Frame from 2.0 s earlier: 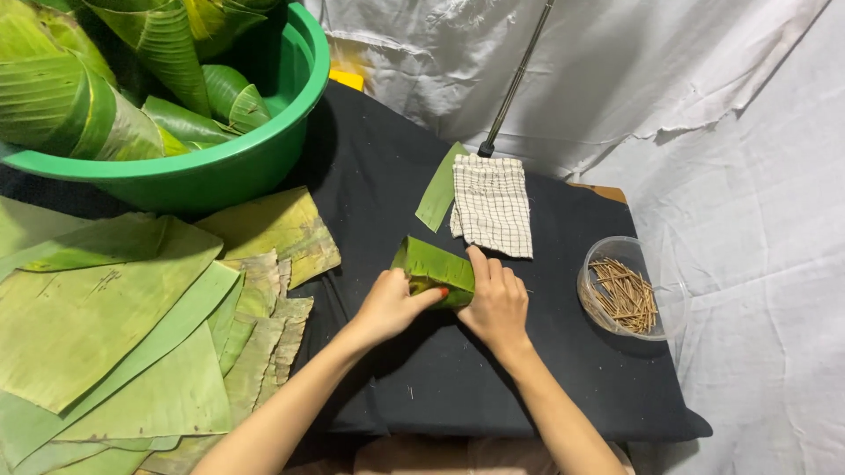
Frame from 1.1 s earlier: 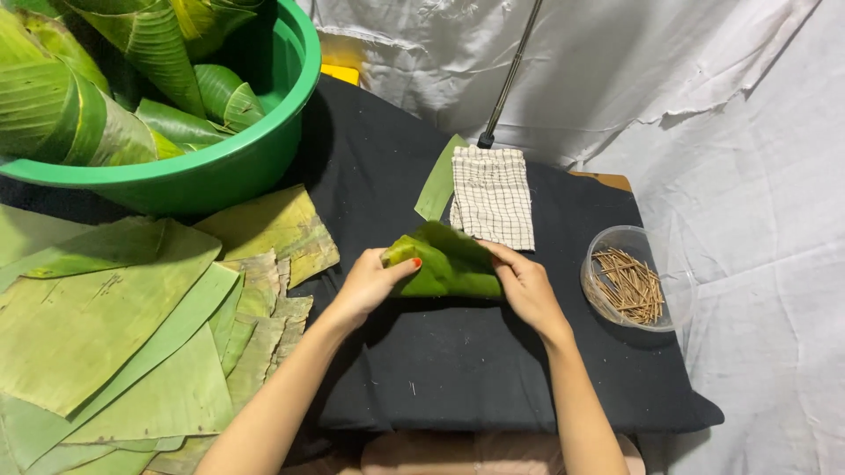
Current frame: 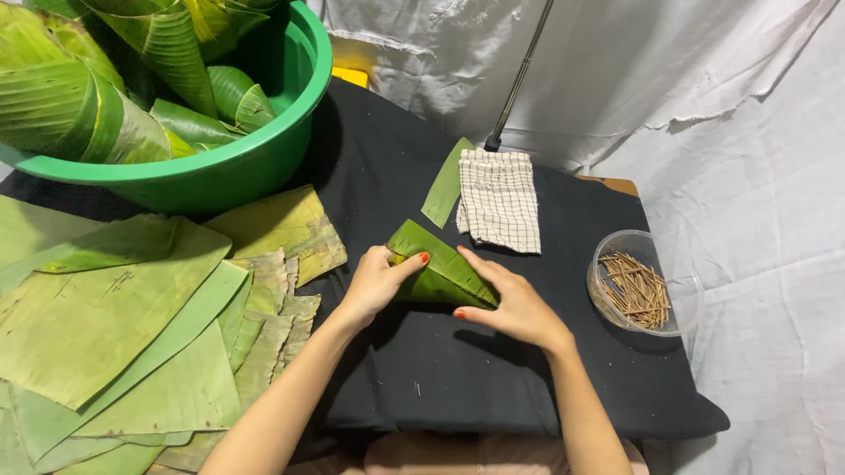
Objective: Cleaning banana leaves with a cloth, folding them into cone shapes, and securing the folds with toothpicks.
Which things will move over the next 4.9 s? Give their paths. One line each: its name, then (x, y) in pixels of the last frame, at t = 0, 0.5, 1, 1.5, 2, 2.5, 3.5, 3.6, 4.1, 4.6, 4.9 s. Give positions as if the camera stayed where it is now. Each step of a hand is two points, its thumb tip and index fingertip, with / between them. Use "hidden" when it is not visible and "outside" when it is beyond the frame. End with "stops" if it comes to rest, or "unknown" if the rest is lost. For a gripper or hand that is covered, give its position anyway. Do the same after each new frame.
layered banana leaf cone: (440, 269) (432, 270) (424, 277) (435, 271) (447, 259) (446, 251) (472, 241) (471, 240) (466, 242) stops
left hand: (426, 263)/(421, 267) (439, 288)/(432, 269) (405, 243)/(415, 260) (415, 281)/(423, 259) (405, 269)/(407, 253) (406, 261)/(409, 245) (415, 301)/(424, 290) (413, 308)/(422, 295) (398, 310)/(420, 295) (389, 307)/(416, 266) (393, 294)/(416, 278)
right hand: (458, 317)/(461, 248) (439, 309)/(450, 244) (452, 302)/(448, 252) (474, 284)/(467, 254) (488, 286)/(489, 251) (523, 248)/(501, 240) (538, 244)/(527, 250) (535, 245)/(525, 250) (504, 256)/(513, 255) (498, 269)/(510, 254) (506, 265)/(517, 254)

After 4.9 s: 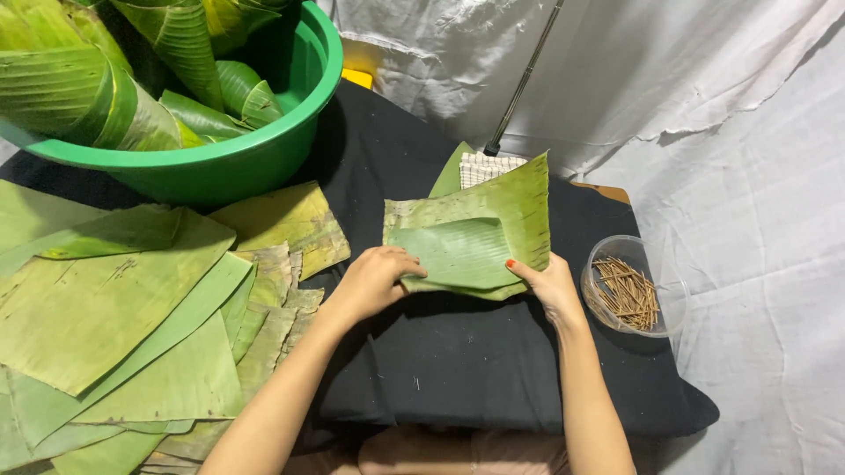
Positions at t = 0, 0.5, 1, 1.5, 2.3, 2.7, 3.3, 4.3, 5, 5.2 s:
layered banana leaf cone: (469, 234) (445, 241) (414, 243) (416, 239) (438, 270) (427, 272) (441, 266) (444, 251) (440, 248) (437, 249)
left hand: (398, 289)/(421, 274) (409, 244)/(414, 252) (395, 235)/(390, 234) (400, 232)/(393, 231) (432, 291)/(401, 288) (419, 262)/(411, 278) (415, 267)/(417, 274) (434, 269)/(424, 268) (448, 254)/(433, 250) (440, 249)/(430, 239)
right hand: (508, 263)/(519, 253) (507, 261)/(497, 236) (467, 275)/(450, 255) (461, 269)/(450, 248) (436, 322)/(449, 241) (445, 315)/(447, 245) (450, 303)/(455, 244) (448, 287)/(458, 259) (476, 275)/(478, 254) (461, 282)/(473, 248)

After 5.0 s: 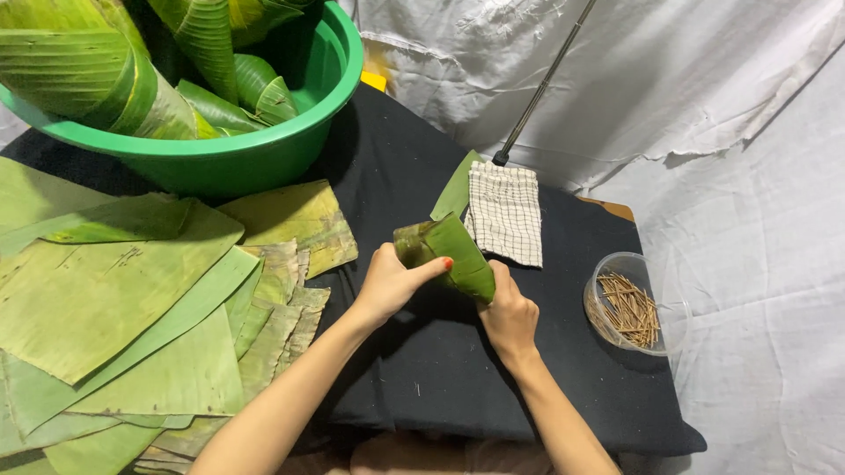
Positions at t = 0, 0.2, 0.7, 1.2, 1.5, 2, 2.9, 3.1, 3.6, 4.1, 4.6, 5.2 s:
layered banana leaf cone: (452, 256) (449, 257) (448, 264) (493, 278) (630, 306) (685, 300) (663, 276) (662, 278) (645, 260) (496, 314) (463, 305) (462, 301)
wooden toothpick: hidden hidden hidden hidden hidden hidden hidden hidden (678, 317) (496, 299) (471, 285) (469, 285)
left hand: (463, 263)/(447, 258) (455, 258)/(444, 247) (452, 255)/(436, 242) (486, 271)/(480, 252) (623, 292)/(614, 262) (680, 291)/(663, 273) (654, 280)/(631, 260) (651, 279)/(627, 260) (648, 279)/(636, 251) (491, 303)/(483, 279) (462, 290)/(455, 272) (468, 288)/(458, 278)
right hand: (484, 285)/(488, 264) (469, 290)/(484, 258) (490, 290)/(485, 259) (537, 321)/(529, 288) (666, 353)/(658, 315) (759, 345)/(735, 331) (654, 343)/(655, 346) (677, 346)/(664, 338) (685, 322)/(688, 313) (503, 300)/(507, 290) (479, 287)/(484, 285) (483, 287)/(475, 287)

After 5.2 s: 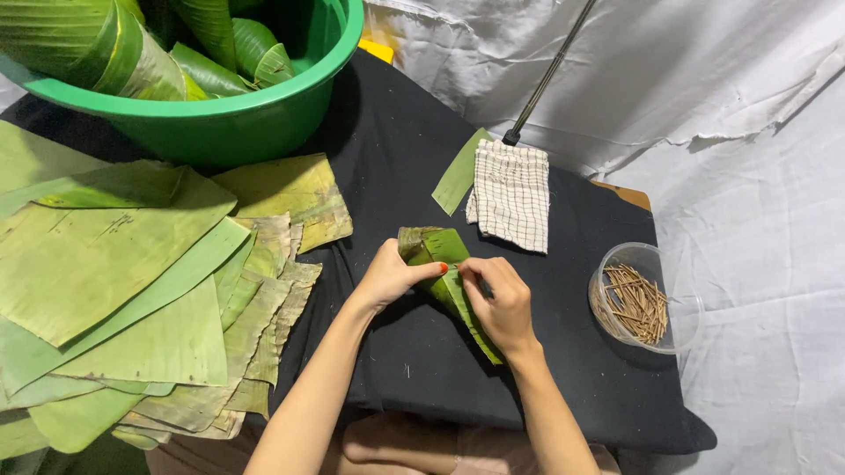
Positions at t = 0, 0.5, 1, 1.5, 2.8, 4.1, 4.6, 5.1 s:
layered banana leaf cone: (446, 282) (454, 282) (451, 283) (448, 284) (457, 285) (452, 264) (444, 250) (443, 235)
wooden toothpick: (454, 267) (471, 263) (459, 266) (455, 268) (464, 266) (454, 245) (450, 233) (454, 222)
left hand: (454, 269)/(444, 259) (451, 269)/(446, 257) (454, 270)/(448, 255) (454, 271)/(445, 259) (450, 275)/(449, 255) (445, 251)/(435, 233) (455, 266)/(437, 235) (471, 278)/(447, 239)
right hand: (468, 269)/(460, 269) (474, 265)/(474, 259) (466, 268)/(471, 267) (464, 270)/(465, 271) (470, 260)/(467, 262) (458, 290)/(474, 233) (458, 282)/(476, 233) (448, 289)/(486, 229)

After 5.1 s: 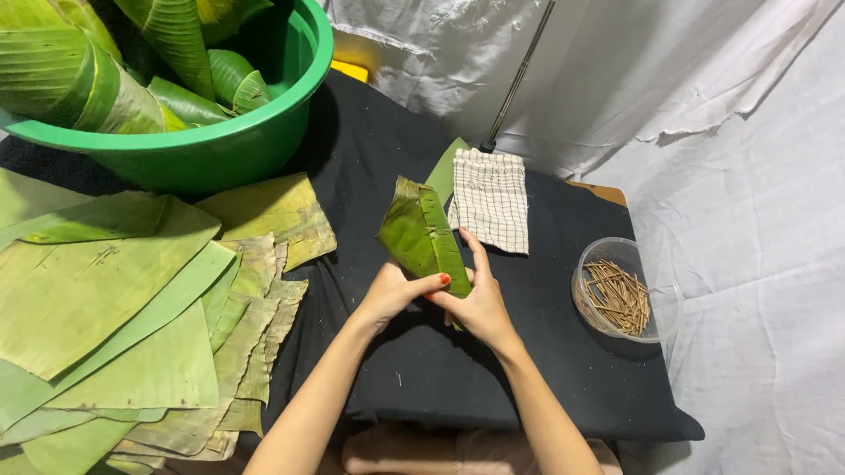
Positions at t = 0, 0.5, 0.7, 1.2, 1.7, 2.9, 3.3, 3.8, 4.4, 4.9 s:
layered banana leaf cone: (422, 243) (411, 237) (415, 233) (435, 219) (428, 227) (428, 244) (424, 249) (424, 241) (418, 251) (418, 248)
wooden toothpick: (432, 230) (418, 217) (417, 213) (439, 199) hidden hidden hidden hidden hidden (408, 232)
left hand: (451, 282)/(428, 246) (426, 256)/(405, 227) (411, 241)/(370, 204) (407, 242)/(402, 231) (409, 246)/(385, 220) (403, 241)/(345, 212) (398, 240)/(383, 215) (404, 247)/(382, 205) (406, 249)/(380, 215) (397, 241)/(378, 225)
right hand: (430, 295)/(464, 234) (429, 296)/(438, 251) (453, 285)/(463, 248) (505, 253)/(496, 237) (485, 267)/(493, 235) (486, 280)/(501, 270) (484, 285)/(498, 282) (485, 269)/(495, 227) (477, 270)/(476, 250) (464, 290)/(466, 250)

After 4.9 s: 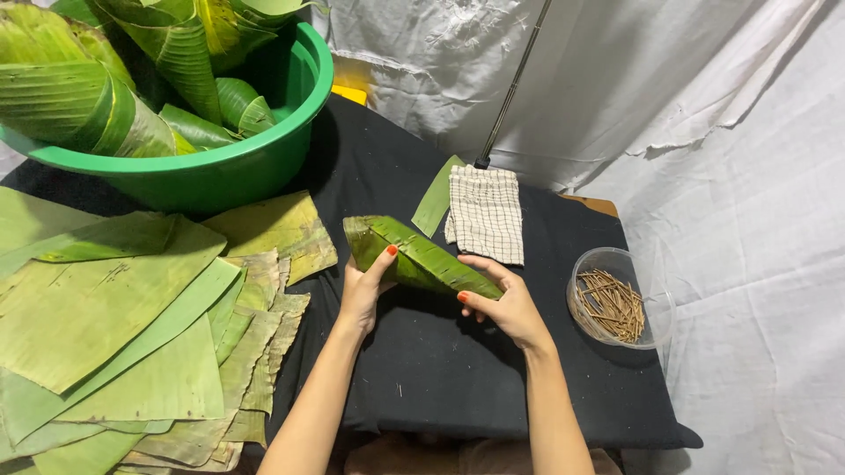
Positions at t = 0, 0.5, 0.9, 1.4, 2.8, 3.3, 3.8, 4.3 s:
layered banana leaf cone: (416, 257) (415, 238) (413, 248) (420, 264) outside (130, 73) (187, 91) (164, 101)
left hand: (395, 251)/(378, 237) (388, 242)/(365, 221) (384, 247)/(368, 223) (417, 277)/(393, 230) (77, 87)/outside (159, 65)/(137, 70) (198, 116)/(181, 92) (166, 151)/(130, 110)
right hand: (461, 297)/(462, 258) (468, 280)/(459, 267) (439, 311)/(447, 254) (442, 291)/(448, 254) (95, 79)/outside (193, 121)/(163, 41) (204, 117)/(212, 74) (229, 112)/(191, 64)

